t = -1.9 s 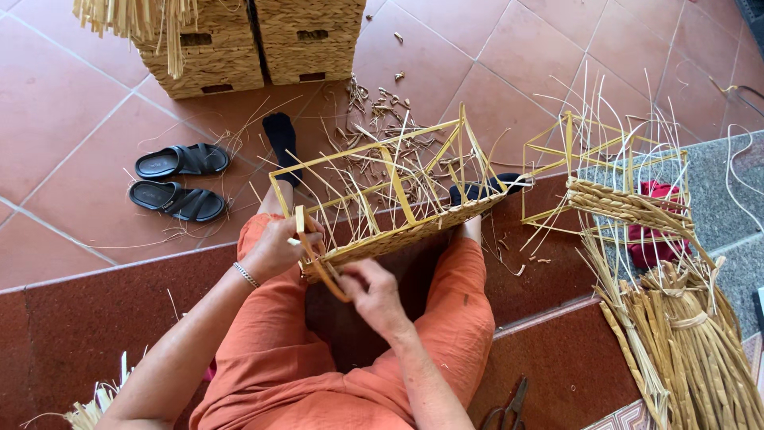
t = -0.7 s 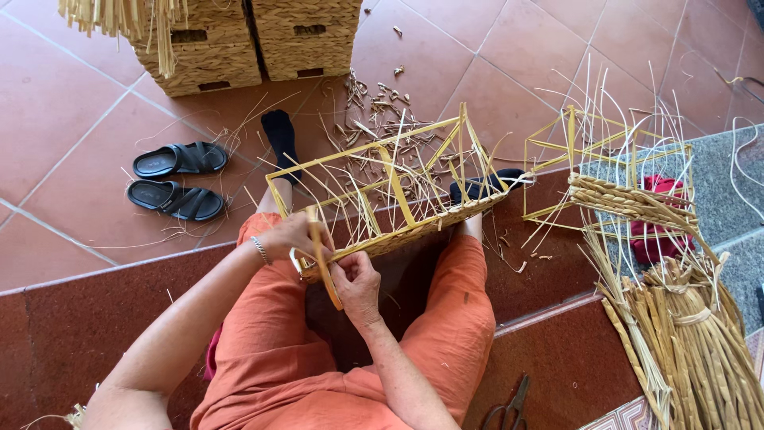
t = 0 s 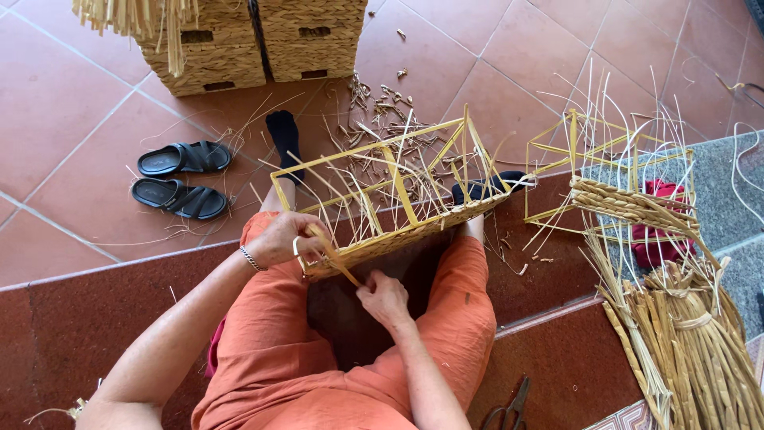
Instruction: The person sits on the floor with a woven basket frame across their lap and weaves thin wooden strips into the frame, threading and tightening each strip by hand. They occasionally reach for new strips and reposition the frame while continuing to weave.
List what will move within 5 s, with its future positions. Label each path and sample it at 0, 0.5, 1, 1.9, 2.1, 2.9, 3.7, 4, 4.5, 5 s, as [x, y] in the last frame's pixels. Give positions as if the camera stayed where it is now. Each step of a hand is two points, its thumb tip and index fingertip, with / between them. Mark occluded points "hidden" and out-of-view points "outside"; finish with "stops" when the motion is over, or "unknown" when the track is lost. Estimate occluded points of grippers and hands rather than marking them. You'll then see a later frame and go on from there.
flat tan weaving strip: [337, 260] [333, 272] [364, 272] [463, 315] [474, 341] [389, 290] [356, 271] [348, 288] [317, 273] [337, 265]
left hand: [325, 246]/[332, 242] [325, 267]/[330, 227] [325, 263]/[324, 249] [312, 258]/[329, 233] [317, 246]/[327, 222] [314, 251]/[318, 227] [327, 265]/[327, 250] [313, 247]/[318, 227] [320, 238]/[321, 226] [330, 249]/[328, 242]
right hand: [362, 286]/[369, 286] [342, 286]/[343, 268] [377, 275]/[384, 278] [487, 337]/[476, 321] [510, 350]/[487, 347] [397, 260]/[386, 274] [350, 278]/[356, 278] [345, 287]/[352, 295] [344, 263]/[345, 260] [336, 259]/[342, 262]

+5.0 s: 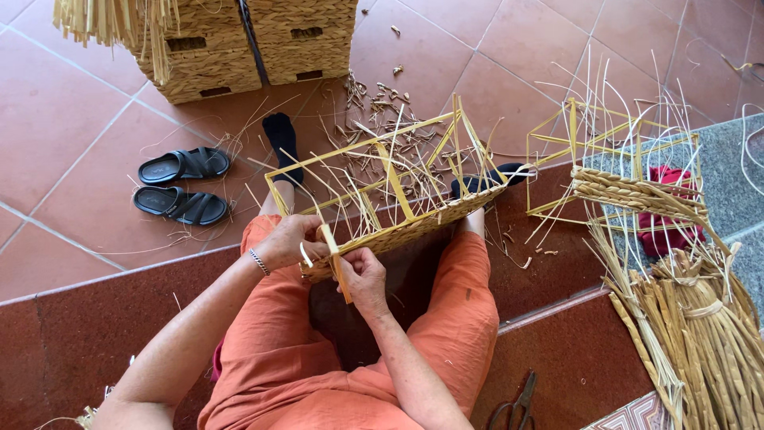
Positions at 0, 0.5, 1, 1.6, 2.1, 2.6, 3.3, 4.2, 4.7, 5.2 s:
flat tan weaving strip: [338, 265] [342, 269] [315, 251] [345, 272] [365, 270] [378, 277] [425, 316] [340, 258] [331, 246] [334, 240]
left hand: [330, 250]/[328, 243] [335, 255]/[328, 243] [334, 252]/[331, 242] [318, 268]/[331, 227] [328, 261]/[323, 237] [329, 258]/[327, 252] [319, 241]/[325, 213] [329, 230]/[325, 226] [344, 249]/[343, 240] [350, 245]/[345, 240]
right hand: [337, 259]/[343, 262] [336, 256]/[344, 259] [340, 261]/[345, 267] [361, 286]/[360, 268] [374, 274]/[381, 274] [402, 289]/[406, 292] [448, 309]/[436, 315] [357, 255]/[357, 252] [345, 251]/[350, 256] [343, 249]/[351, 251]

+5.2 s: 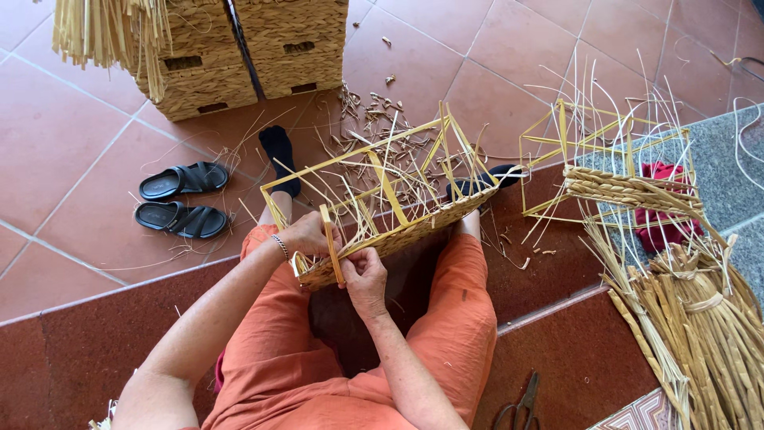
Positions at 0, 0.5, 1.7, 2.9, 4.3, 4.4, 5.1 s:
flat tan weaving strip: [332, 247] [320, 251] [362, 272] [376, 263] [433, 344] [439, 333] [354, 285]
left hand: [347, 252]/[343, 247] [348, 255]/[344, 251] [341, 248]/[348, 244] [332, 247]/[333, 248] [312, 257]/[330, 236] [302, 255]/[326, 227] [332, 249]/[339, 236]
right hand: [342, 256]/[349, 257] [340, 255]/[347, 253] [391, 288]/[397, 287] [382, 263]/[391, 266] [458, 362]/[442, 350] [467, 360]/[449, 341] [360, 260]/[349, 285]

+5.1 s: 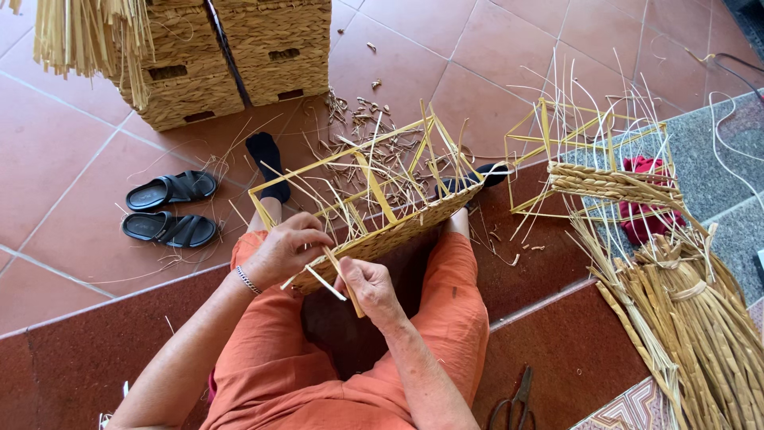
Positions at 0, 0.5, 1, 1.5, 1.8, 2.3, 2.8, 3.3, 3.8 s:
flat tan weaving strip: [346, 287] [296, 254] [328, 250] [332, 237] [327, 242] [330, 248] [339, 280] [340, 278] [347, 276]
left hand: [323, 252]/[330, 239] [329, 253]/[328, 241] [336, 257]/[332, 242] [335, 256]/[331, 246] [331, 256]/[331, 246] [331, 242]/[333, 237] [311, 278]/[326, 246] [325, 267]/[327, 252] [327, 263]/[323, 257]
right hand: [351, 261]/[341, 287] [333, 274]/[330, 268] [335, 258]/[343, 259] [328, 258]/[340, 258] [328, 263]/[340, 258] [342, 290]/[342, 287] [350, 301]/[353, 284] [341, 286]/[344, 287] [354, 281]/[358, 281]

